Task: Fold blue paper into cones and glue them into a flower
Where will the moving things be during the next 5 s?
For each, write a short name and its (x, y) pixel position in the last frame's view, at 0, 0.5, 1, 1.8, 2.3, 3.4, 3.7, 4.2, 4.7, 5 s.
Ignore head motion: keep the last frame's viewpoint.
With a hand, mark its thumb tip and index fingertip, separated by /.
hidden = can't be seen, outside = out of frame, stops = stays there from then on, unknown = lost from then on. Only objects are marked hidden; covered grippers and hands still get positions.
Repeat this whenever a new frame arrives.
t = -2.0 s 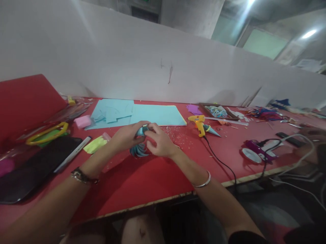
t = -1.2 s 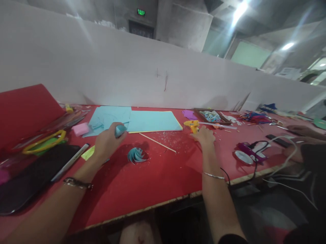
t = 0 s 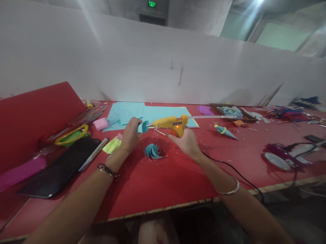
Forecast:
left hand: (142, 129)/(143, 126) (147, 130)/(143, 126) (146, 131)/(144, 128) (141, 131)/(142, 130) (142, 131)/(142, 131) (147, 134)/(146, 130) (148, 134)/(146, 129) (146, 131)/(143, 131) stops
right hand: (168, 134)/(173, 132) (167, 136)/(170, 135) (167, 138)/(169, 137) (172, 137)/(171, 130) (174, 134)/(173, 126) (174, 131)/(176, 128) (175, 130)/(177, 129) (172, 131)/(175, 130) (172, 131)/(176, 129) (170, 131)/(172, 125)

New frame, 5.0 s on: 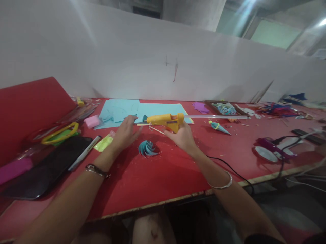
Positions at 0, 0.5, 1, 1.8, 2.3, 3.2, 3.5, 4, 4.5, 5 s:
light blue paper cone: (141, 120) (142, 122) (141, 124) (141, 125) (136, 124) (132, 120) (133, 121) (136, 123) (138, 128) (140, 132)
yellow hot glue gun: (168, 121) (165, 121) (166, 123) (168, 121) (174, 118) (208, 118) (210, 118) (209, 121) stops
left hand: (141, 127)/(139, 119) (138, 126)/(138, 120) (136, 126)/(136, 121) (136, 128)/(137, 122) (136, 127)/(135, 126) (133, 124)/(132, 125) (134, 125)/(132, 125) (136, 128)/(135, 129) (140, 134)/(138, 132) (142, 137)/(139, 133)
right hand: (164, 128)/(166, 122) (164, 133)/(166, 131) (167, 133)/(165, 129) (172, 128)/(171, 120) (175, 121)/(179, 119) (206, 124)/(213, 122) (207, 130)/(213, 128) (179, 126)/(180, 130) (145, 144)/(139, 141) (143, 146)/(141, 146)

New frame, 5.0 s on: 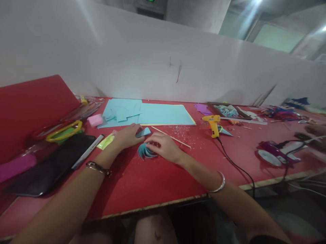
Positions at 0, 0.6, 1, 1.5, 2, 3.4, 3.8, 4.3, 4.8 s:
blue folded paper swirl: (146, 150) (146, 151) (150, 146) (151, 143) (152, 142) (153, 139) (153, 139) (155, 138) (156, 139)
left hand: (145, 136)/(141, 132) (141, 125)/(143, 119) (144, 128)/(146, 123) (157, 152)/(161, 134) (154, 148)/(159, 137) (154, 142)/(159, 123) (154, 141)/(158, 124) (152, 141)/(158, 121) (157, 146)/(159, 133)
right hand: (146, 145)/(145, 146) (143, 161)/(140, 146) (148, 151)/(144, 144) (152, 144)/(146, 142) (153, 143)/(145, 141) (151, 143)/(148, 138) (150, 144)/(148, 138) (150, 142)/(149, 133) (153, 142)/(151, 138)

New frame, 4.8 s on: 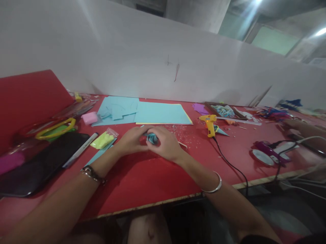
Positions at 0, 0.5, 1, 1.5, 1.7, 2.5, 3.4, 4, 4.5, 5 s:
left hand: (152, 145)/(155, 132) (151, 144)/(155, 129) (150, 142)/(152, 134) (151, 141)/(152, 138) (152, 139)/(153, 137) (155, 142)/(157, 138) (153, 145)/(152, 146) (153, 152)/(149, 155) (152, 142)/(150, 151) (150, 143)/(148, 148)
right hand: (148, 141)/(146, 137) (149, 141)/(146, 135) (149, 140)/(149, 135) (150, 139)/(151, 135) (152, 137)/(151, 133) (150, 137)/(151, 129) (153, 144)/(149, 126) (151, 155)/(146, 143) (151, 150)/(148, 142) (150, 148)/(147, 141)

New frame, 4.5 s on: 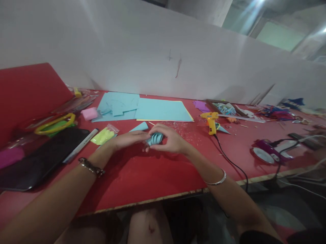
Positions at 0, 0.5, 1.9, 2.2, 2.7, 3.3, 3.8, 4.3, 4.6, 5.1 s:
light blue paper cone: (141, 127) (141, 127) (141, 127) (141, 127) (142, 127) (142, 128) (151, 124) (152, 125) stops
blue folded paper swirl: (155, 140) (155, 138) (157, 132) (157, 131) (158, 130) (168, 119) (165, 121) (161, 123) (163, 123) (164, 124)
left hand: (153, 138)/(150, 148) (151, 139)/(149, 144) (150, 131)/(152, 131) (151, 130)/(152, 128) (148, 125)/(149, 127) (144, 132)/(141, 128) (148, 130)/(147, 121) (150, 131)/(148, 122) stops
right hand: (152, 147)/(149, 139) (151, 145)/(148, 137) (152, 136)/(149, 129) (152, 136)/(150, 129) (153, 135)/(152, 129) (173, 116)/(167, 115) (168, 118)/(165, 117) (163, 121)/(162, 119) (161, 122)/(160, 121) (160, 123)/(161, 120)

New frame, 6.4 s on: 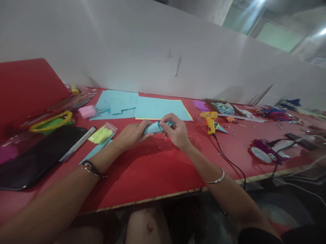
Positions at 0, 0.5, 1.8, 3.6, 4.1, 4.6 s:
light blue paper cone: (153, 129) (153, 130) (151, 130) (144, 133) (144, 132) hidden
blue folded paper swirl: (166, 125) (165, 125) (159, 127) (152, 130) stops
left hand: (152, 133)/(151, 125) (154, 136)/(150, 127) (154, 133)/(154, 129) (151, 140)/(147, 140) (151, 138)/(147, 141) unknown
right hand: (159, 122)/(162, 124) (160, 123)/(161, 124) (157, 125)/(151, 120) (159, 130)/(151, 128) stops

